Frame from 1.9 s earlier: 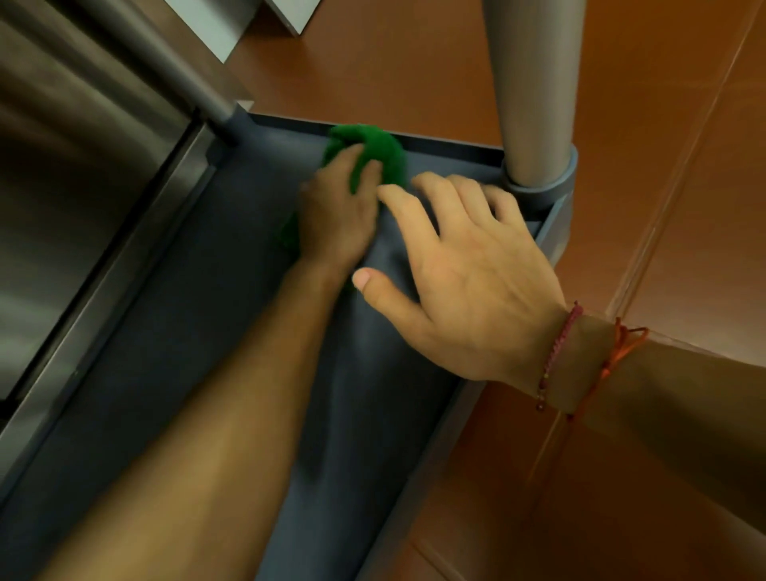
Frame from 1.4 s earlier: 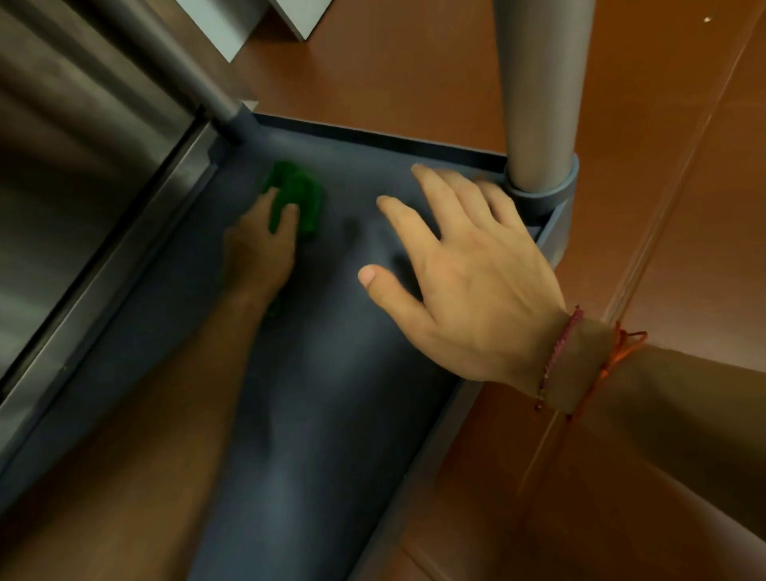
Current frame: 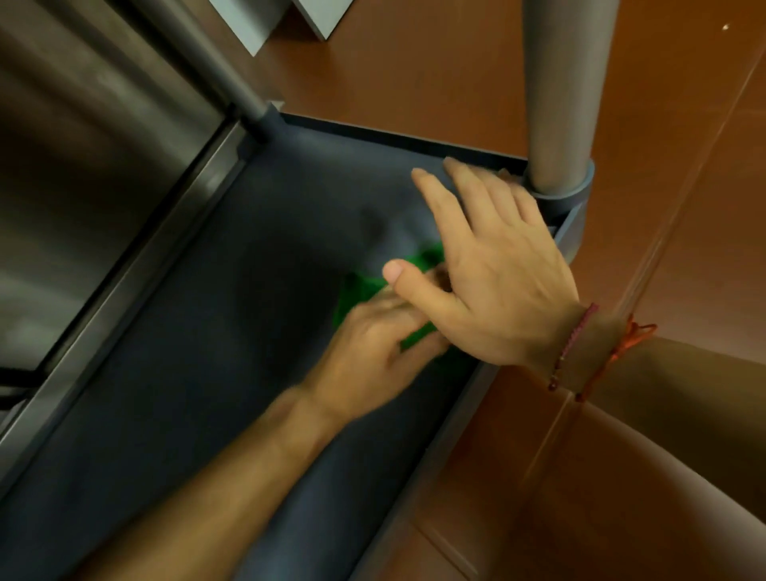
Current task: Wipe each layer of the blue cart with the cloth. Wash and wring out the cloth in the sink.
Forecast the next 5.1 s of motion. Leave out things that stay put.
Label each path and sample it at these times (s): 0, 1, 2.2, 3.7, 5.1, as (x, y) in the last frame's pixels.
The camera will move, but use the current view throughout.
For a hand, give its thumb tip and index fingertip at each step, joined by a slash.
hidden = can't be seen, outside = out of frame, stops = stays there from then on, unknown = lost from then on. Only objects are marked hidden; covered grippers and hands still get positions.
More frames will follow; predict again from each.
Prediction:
green cleaning cloth: (383, 297) (368, 419) (294, 447) hidden hidden
left hand: (435, 332)/(436, 303) (373, 451)/(381, 393) (257, 419)/(281, 386) unknown
right hand: (392, 253)/(429, 168) (388, 264)/(423, 197) (370, 297)/(387, 231) unknown

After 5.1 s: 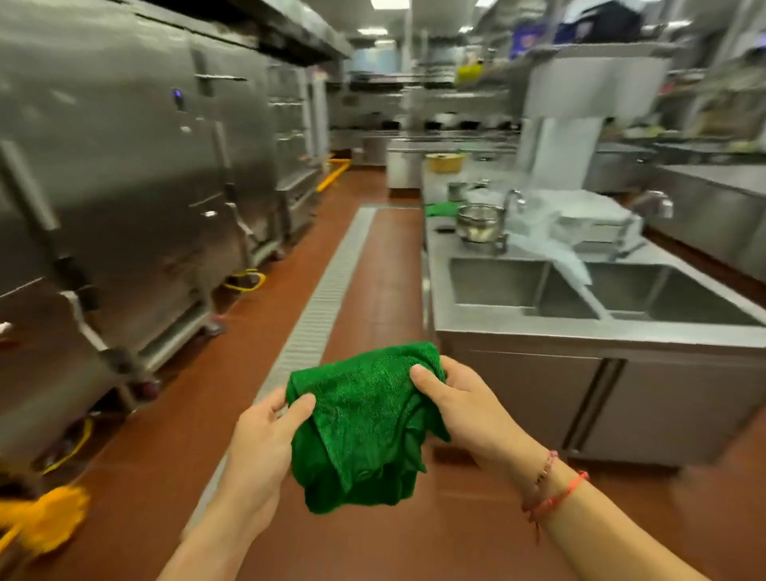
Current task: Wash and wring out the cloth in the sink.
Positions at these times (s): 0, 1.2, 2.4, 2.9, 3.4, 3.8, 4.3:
green cleaning cloth: (363, 422) (528, 277) (522, 255) (505, 257) (508, 261) (511, 260) (514, 267)
left hand: (310, 398)/(325, 382) (506, 262)/(513, 259) (504, 249)/(508, 248) (497, 250)/(501, 250) (501, 253)/(506, 255) (503, 252)/(507, 254) (506, 255)/(511, 257)
right hand: (413, 365)/(399, 370) (554, 263)/(547, 265) (535, 253)/(531, 250) (517, 241)/(517, 241) (506, 237)/(507, 240) (510, 240)/(510, 245) (515, 252)/(510, 264)

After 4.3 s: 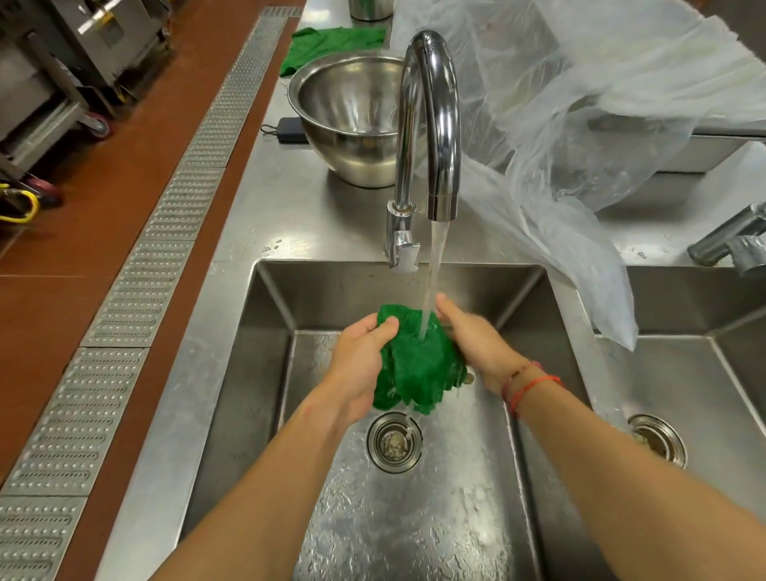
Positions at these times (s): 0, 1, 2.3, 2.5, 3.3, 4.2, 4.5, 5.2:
green cleaning cloth: (419, 358) (409, 384) (408, 412) (407, 402) (406, 403) (414, 401) (411, 411) (405, 377)
left hand: (395, 321)/(414, 321) (383, 375)/(391, 382) (399, 359)/(414, 386) (379, 371)/(381, 385) (380, 390)/(388, 379) (388, 368)/(401, 375) (398, 381)/(421, 387) (400, 365)/(415, 378)
right hand: (431, 293)/(419, 314) (416, 345)/(410, 365) (411, 355)/(406, 380) (423, 354)/(436, 387) (421, 364)/(413, 388) (417, 354)/(420, 388) (421, 364)/(422, 364) (392, 362)/(395, 395)

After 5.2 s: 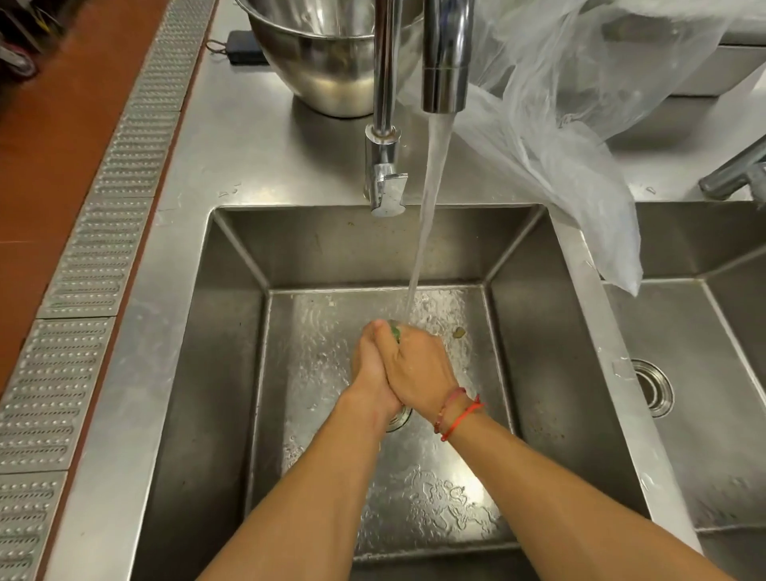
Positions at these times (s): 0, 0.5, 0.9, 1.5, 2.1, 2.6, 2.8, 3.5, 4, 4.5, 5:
green cleaning cloth: (394, 335) (399, 369) (400, 360) (394, 356) (384, 371) (389, 396) (389, 390) (419, 390) (403, 390) (429, 388) (460, 416)
left hand: (387, 323)/(405, 336) (389, 331)/(399, 345) (378, 318)/(404, 333) (373, 314)/(404, 330) (359, 378)/(365, 337) (360, 359)/(368, 341) (346, 360)/(336, 336) (373, 389)/(379, 330) (365, 363)/(376, 361) (412, 382)/(425, 390) (394, 395)/(479, 341)
right hand: (378, 320)/(382, 356) (416, 313)/(411, 330) (405, 208)/(399, 232) (415, 290)/(406, 282) (418, 386)/(405, 342) (403, 397)/(387, 376) (421, 390)/(411, 371) (459, 364)/(450, 331) (434, 394)/(427, 394) (424, 344)/(384, 371) (433, 459)/(429, 446)

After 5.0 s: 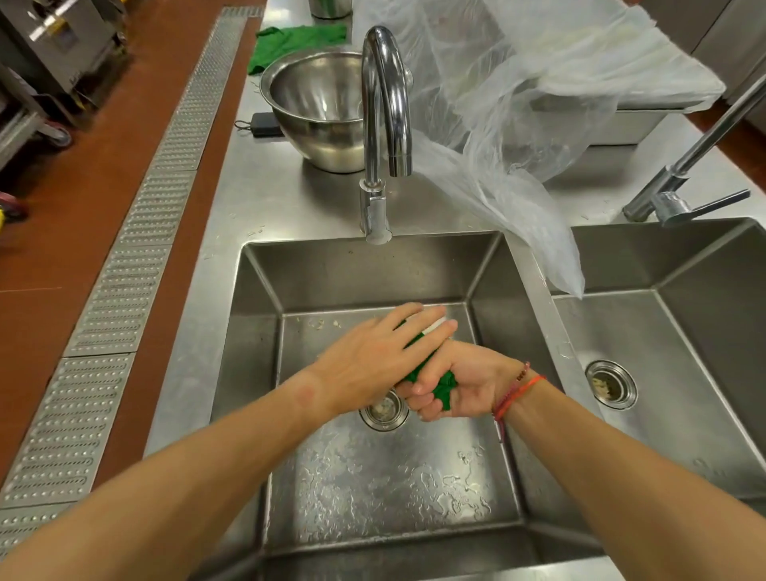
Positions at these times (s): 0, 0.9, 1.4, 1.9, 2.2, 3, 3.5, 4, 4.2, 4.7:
green cleaning cloth: (431, 369) (397, 395) (416, 375) (403, 372) (394, 384) (392, 383) (404, 360) (400, 332) (403, 325) (363, 341)
left hand: (386, 364)/(442, 319) (386, 440)/(375, 409) (392, 394)/(414, 345) (400, 382)/(394, 356) (378, 402)/(374, 401) (397, 431)/(390, 403) (397, 376)/(382, 348) (357, 354)/(356, 300) (313, 350)/(347, 313) (355, 260)/(355, 299)
right hand: (412, 396)/(408, 383) (408, 396)/(407, 384) (412, 401)/(424, 389) (399, 409)/(412, 396) (398, 396)/(410, 396) (405, 384)/(401, 362) (398, 385)/(400, 328) (451, 289)/(435, 315) (479, 250)/(446, 281) (378, 355)/(386, 302)

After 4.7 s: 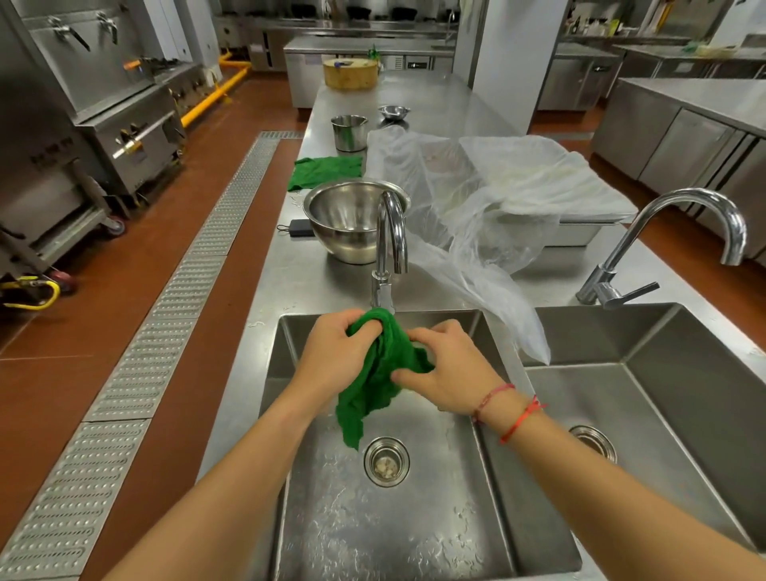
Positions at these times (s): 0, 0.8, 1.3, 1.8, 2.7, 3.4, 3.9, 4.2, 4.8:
green cleaning cloth: (378, 369) (350, 378) (351, 361) (363, 407) (369, 354) (392, 332) (379, 362) (389, 356) (375, 386)
left hand: (375, 320)/(374, 342) (359, 302)/(368, 326) (342, 325)/(333, 340) (342, 333)/(338, 338) (353, 338)/(357, 315) (416, 383)/(384, 337) (323, 344)/(343, 339) (298, 323)/(317, 316) (309, 329)/(314, 350)
right hand: (387, 377)/(392, 349) (379, 365)/(373, 353) (424, 308)/(416, 309) (368, 356)/(381, 370) (387, 364)/(391, 325) (404, 310)/(404, 285) (450, 299)/(452, 281) (474, 306)/(475, 291) (425, 336)/(434, 359)

